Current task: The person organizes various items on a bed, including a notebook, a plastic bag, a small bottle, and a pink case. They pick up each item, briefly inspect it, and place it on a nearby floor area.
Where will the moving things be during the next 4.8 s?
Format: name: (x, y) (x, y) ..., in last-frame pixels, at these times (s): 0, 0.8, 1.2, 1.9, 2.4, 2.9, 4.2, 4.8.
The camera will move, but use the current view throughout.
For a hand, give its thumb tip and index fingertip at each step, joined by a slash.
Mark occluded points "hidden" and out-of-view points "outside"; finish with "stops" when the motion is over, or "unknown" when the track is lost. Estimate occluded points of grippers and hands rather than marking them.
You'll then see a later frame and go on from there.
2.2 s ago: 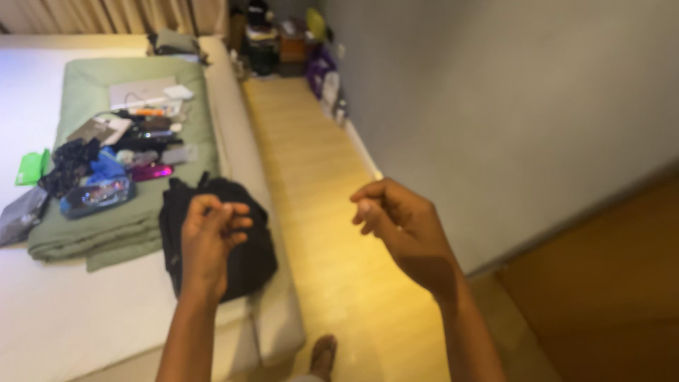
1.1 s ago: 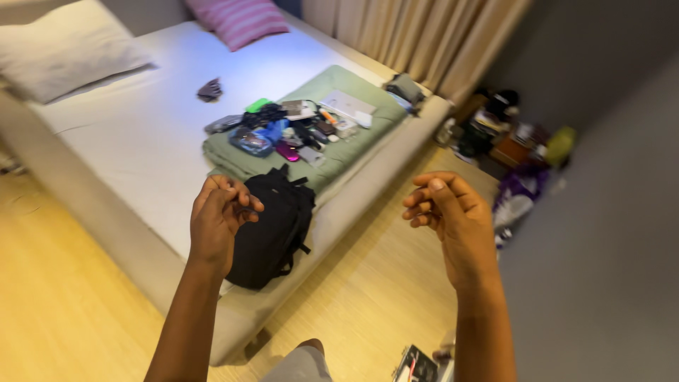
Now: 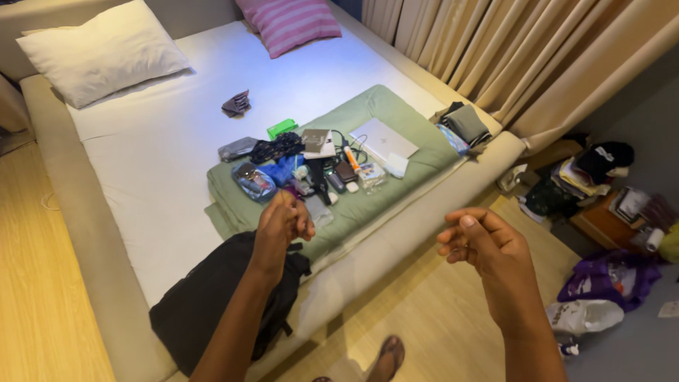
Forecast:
gray spiral notebook: (314, 140) (314, 140) (314, 140) (314, 140) (314, 140) (324, 113) (389, 83) (403, 108)
white notebook with black stripe: (325, 147) (325, 147) (325, 147) (325, 147) (325, 147) (329, 111) (400, 104) hidden
left hand: (292, 206)/(294, 212) (357, 155)/(357, 153) (351, 143)/(352, 141) (336, 145)/(326, 137) (332, 150)/(317, 135) (324, 125)/(321, 124) (374, 107)/(379, 111) (385, 101)/(387, 102)
right hand: (467, 220)/(449, 221) (472, 109)/(461, 119) (447, 88)/(440, 96) (394, 94)/(392, 102) (384, 105)/(382, 112) (387, 106)/(385, 113) (414, 96)/(413, 90) (428, 82)/(413, 94)

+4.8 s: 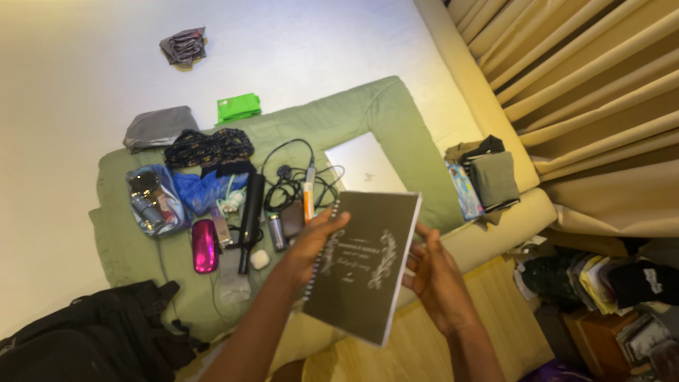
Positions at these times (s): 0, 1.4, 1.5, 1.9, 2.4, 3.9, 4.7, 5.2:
gray spiral notebook: (363, 265) (424, 263) (424, 266) (430, 257) hidden hidden hidden hidden
white notebook with black stripe: hidden (347, 240) (347, 232) (328, 227) (373, 271) (460, 297) outside outside
left hand: (344, 218)/(355, 209) (333, 214)/(343, 209) (331, 210)/(342, 206) (309, 198)/(318, 201) (361, 241)/(356, 238) (446, 281)/(440, 273) (607, 373)/(599, 365) (533, 367)/(526, 362)
right hand: (436, 234)/(406, 222) (458, 272)/(450, 258) (458, 273)/(449, 257) (460, 262)/(456, 250) (391, 272)/(391, 257) (481, 315)/(476, 300) outside outside

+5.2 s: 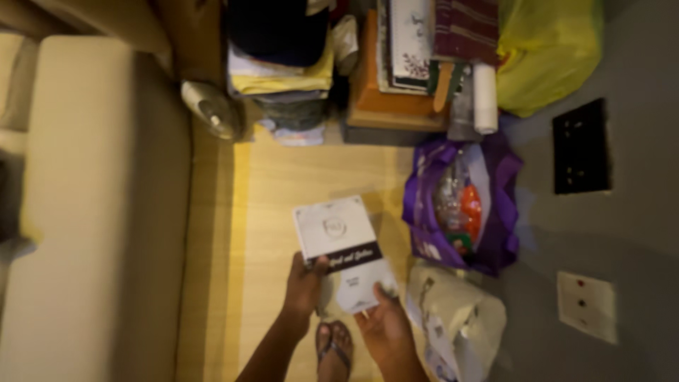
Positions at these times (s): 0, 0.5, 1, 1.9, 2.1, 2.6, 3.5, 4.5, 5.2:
white notebook with black stripe: (345, 254) (367, 215) (369, 173) stops
left hand: (322, 262)/(318, 259) (346, 232)/(342, 225) (350, 206)/(343, 187) (79, 349)/(95, 329) outside outside outside outside outside
right hand: (379, 287)/(372, 281) (381, 234)/(380, 236) (397, 208)/(393, 208) (151, 302)/(134, 304) outside outside outside outside outside

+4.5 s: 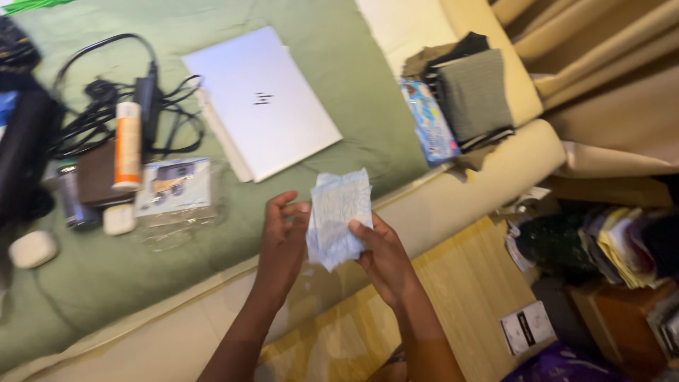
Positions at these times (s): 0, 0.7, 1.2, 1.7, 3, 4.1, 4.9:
pale blue wrapped sanitary pads: (339, 218) (537, 252) (563, 229) (551, 175) outside hidden hidden
blue plastic sanitary pad pack: (429, 120) (429, 120) (429, 120) (431, 138) hidden hidden hidden
left hand: (304, 210)/(297, 199) (509, 213)/(504, 211) (458, 201)/(447, 197) (427, 171)/(409, 167) unknown
right hand: (355, 223)/(342, 210) (561, 231)/(535, 223) (585, 214)/(570, 212) (572, 161)/(563, 143) unknown

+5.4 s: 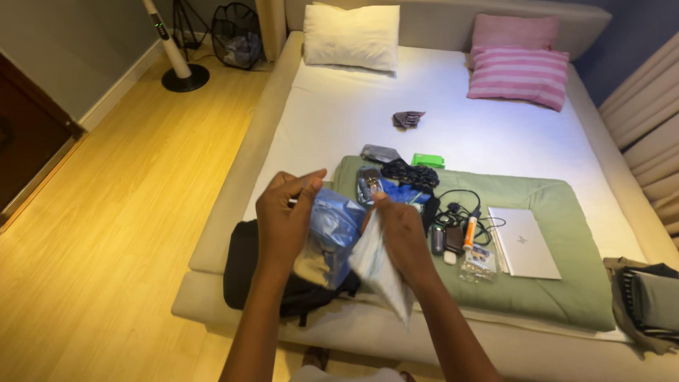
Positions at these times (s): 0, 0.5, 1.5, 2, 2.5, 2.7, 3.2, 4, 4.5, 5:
pale blue wrapped sanitary pads: (379, 265) (313, 261) (358, 268) (413, 268) (436, 276) (439, 285) (427, 285) (444, 289) (444, 277) (466, 239)
blue plastic sanitary pad pack: (329, 238) (294, 208) (322, 228) (404, 228) (346, 207) (341, 219) (354, 238) (383, 211) (393, 218) (391, 224)
left hand: (322, 180)/(321, 169) (300, 175)/(306, 164) (312, 171)/(323, 177) (381, 214)/(381, 203) (290, 160)/(293, 160) (285, 170)/(287, 171) (328, 168)/(332, 164) (358, 195)/(374, 191) (377, 202)/(386, 204) (378, 212)/(396, 218)
right hand: (378, 193)/(365, 227) (298, 196)/(303, 189) (347, 208)/(343, 204) (400, 204)/(397, 199) (422, 222)/(417, 219) (402, 243)/(404, 237) (392, 234)/(394, 236) (427, 224)/(428, 221) (435, 217)/(423, 221) (496, 203)/(468, 215)

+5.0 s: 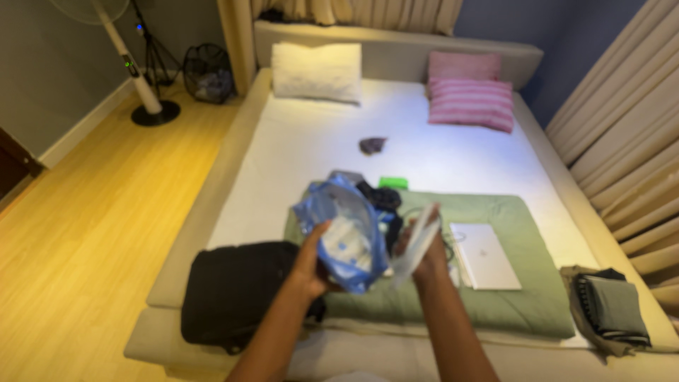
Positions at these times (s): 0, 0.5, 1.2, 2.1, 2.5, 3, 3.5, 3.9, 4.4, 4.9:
pale blue wrapped sanitary pads: (416, 244) (391, 197) (344, 209) (338, 214) hidden hidden hidden hidden hidden hidden
blue plastic sanitary pad pack: (342, 233) (347, 248) (344, 251) (344, 231) (328, 237) (338, 246) (298, 209) (302, 193) (309, 191) (325, 192)
left hand: (326, 222)/(348, 229) (335, 235)/(343, 248) (332, 232)/(342, 244) (314, 217)/(336, 227) (285, 218)/(323, 214) (303, 227)/(338, 228) (261, 197)/(293, 192) (278, 193)/(307, 194) (303, 204)/(318, 203) (306, 201)/(329, 200)
right hand: (440, 207)/(415, 221) (424, 176)/(402, 173) (340, 214)/(352, 191) (360, 214)/(339, 204) (335, 197)/(331, 190) (314, 202)/(322, 190) (335, 247)/(344, 229) (331, 225)/(342, 212) (346, 219)/(351, 217) (352, 202)/(359, 196)

